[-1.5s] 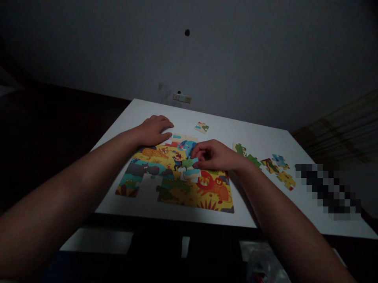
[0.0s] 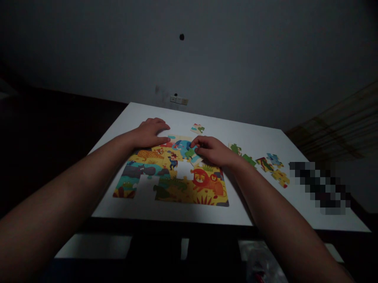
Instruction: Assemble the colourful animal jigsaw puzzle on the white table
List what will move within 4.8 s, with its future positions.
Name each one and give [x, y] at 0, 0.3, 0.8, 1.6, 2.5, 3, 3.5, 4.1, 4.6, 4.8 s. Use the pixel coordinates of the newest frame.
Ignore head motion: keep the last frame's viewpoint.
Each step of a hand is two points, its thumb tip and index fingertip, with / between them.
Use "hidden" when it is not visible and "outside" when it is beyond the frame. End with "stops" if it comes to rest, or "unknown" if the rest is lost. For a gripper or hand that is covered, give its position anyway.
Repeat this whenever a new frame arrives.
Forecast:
green, blue and cream edge puzzle piece: [193, 156] [211, 146] stops
green and cream corner puzzle piece: [234, 149] [234, 148] [234, 147] [200, 153] [189, 164] [189, 156] [188, 162] [199, 166] stops
right hand: [195, 153]/[192, 150] [209, 144]/[210, 144] [237, 155]/[232, 147] [202, 155]/[200, 150] [193, 164]/[184, 151] [190, 148]/[190, 145] [191, 149]/[190, 148] [262, 158]/[254, 156] [243, 174]/[237, 165] [243, 176]/[234, 169]

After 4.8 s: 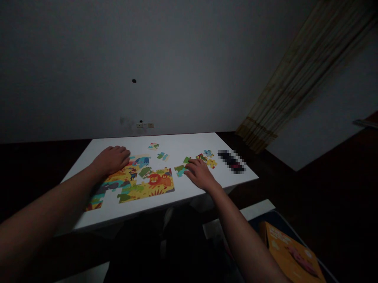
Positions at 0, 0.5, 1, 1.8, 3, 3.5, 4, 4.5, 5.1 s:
green and teal puzzle piece: [181, 170] [181, 170] [179, 174] [180, 177] stops
green puzzle piece: [187, 161] [188, 164] [187, 167] [190, 170] stops
light blue puzzle piece: [208, 153] [208, 153] [208, 153] hidden [154, 164] stops
left hand: [133, 159]/[131, 159] [147, 181]/[147, 172] [145, 180]/[148, 173] [146, 183]/[149, 172] [153, 189]/[160, 189] [154, 192]/[163, 191] [154, 187]/[157, 180] [157, 185]/[157, 171] [158, 181]/[154, 170]

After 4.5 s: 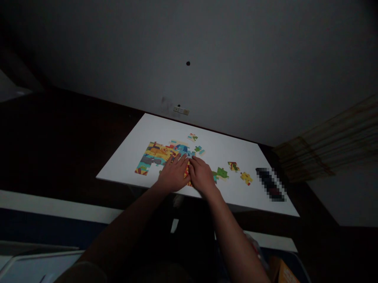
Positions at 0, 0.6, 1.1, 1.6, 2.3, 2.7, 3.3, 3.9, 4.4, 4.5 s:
right hand: [191, 166]/[185, 161] [200, 167]/[195, 159] [197, 167]/[192, 162] [196, 167]/[190, 162] [194, 167]/[190, 161] [195, 167]/[190, 161] [195, 167]/[190, 161] [200, 167]/[196, 159] [196, 168]/[191, 163] [196, 168]/[190, 163]

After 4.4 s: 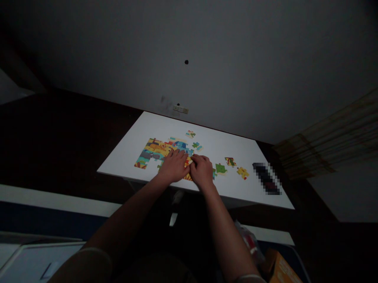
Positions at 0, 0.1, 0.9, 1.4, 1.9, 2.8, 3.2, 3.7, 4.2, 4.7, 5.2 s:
green and cream corner puzzle piece: hidden hidden [192, 165] [194, 165] [202, 163] [224, 173] [237, 183] stops
right hand: [193, 163]/[188, 158] [194, 163]/[188, 158] [189, 166]/[193, 160] [193, 169]/[193, 161] [204, 162]/[207, 160] [230, 169]/[226, 171] [242, 182]/[238, 181] [240, 181]/[237, 179] [230, 185]/[228, 180] [228, 186]/[225, 184] [234, 186]/[235, 180]

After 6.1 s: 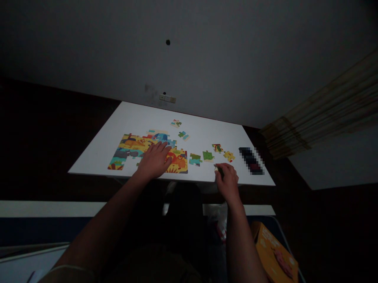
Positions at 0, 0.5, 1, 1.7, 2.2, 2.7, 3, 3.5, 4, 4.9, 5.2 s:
green and cream corner puzzle piece: [220, 170] hidden hidden [223, 162] hidden hidden hidden hidden hidden hidden hidden
yellow puzzle piece: [229, 156] [227, 156] [224, 157] [220, 160] hidden hidden hidden hidden hidden hidden hidden
left hand: [169, 157]/[171, 148] [170, 157]/[170, 148] [170, 158]/[170, 149] [169, 158]/[171, 149] [169, 157]/[171, 150] [174, 155]/[175, 151] [158, 153]/[160, 154] [116, 152]/[119, 146] stops
right hand: [218, 172]/[215, 166] [224, 158]/[226, 152] [222, 159]/[221, 154] [220, 163]/[221, 155] [210, 159]/[210, 152] [209, 160]/[204, 152] [211, 160]/[204, 152] [210, 160]/[207, 154] unknown

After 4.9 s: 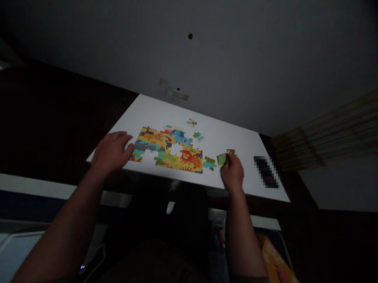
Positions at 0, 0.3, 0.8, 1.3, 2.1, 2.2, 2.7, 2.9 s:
right hand: [227, 161]/[223, 154] [228, 161]/[222, 155] [224, 161]/[217, 159] [222, 161]/[218, 162] [248, 166]/[246, 163] [248, 166]/[247, 164] [233, 171]/[237, 167] [232, 172]/[239, 170]

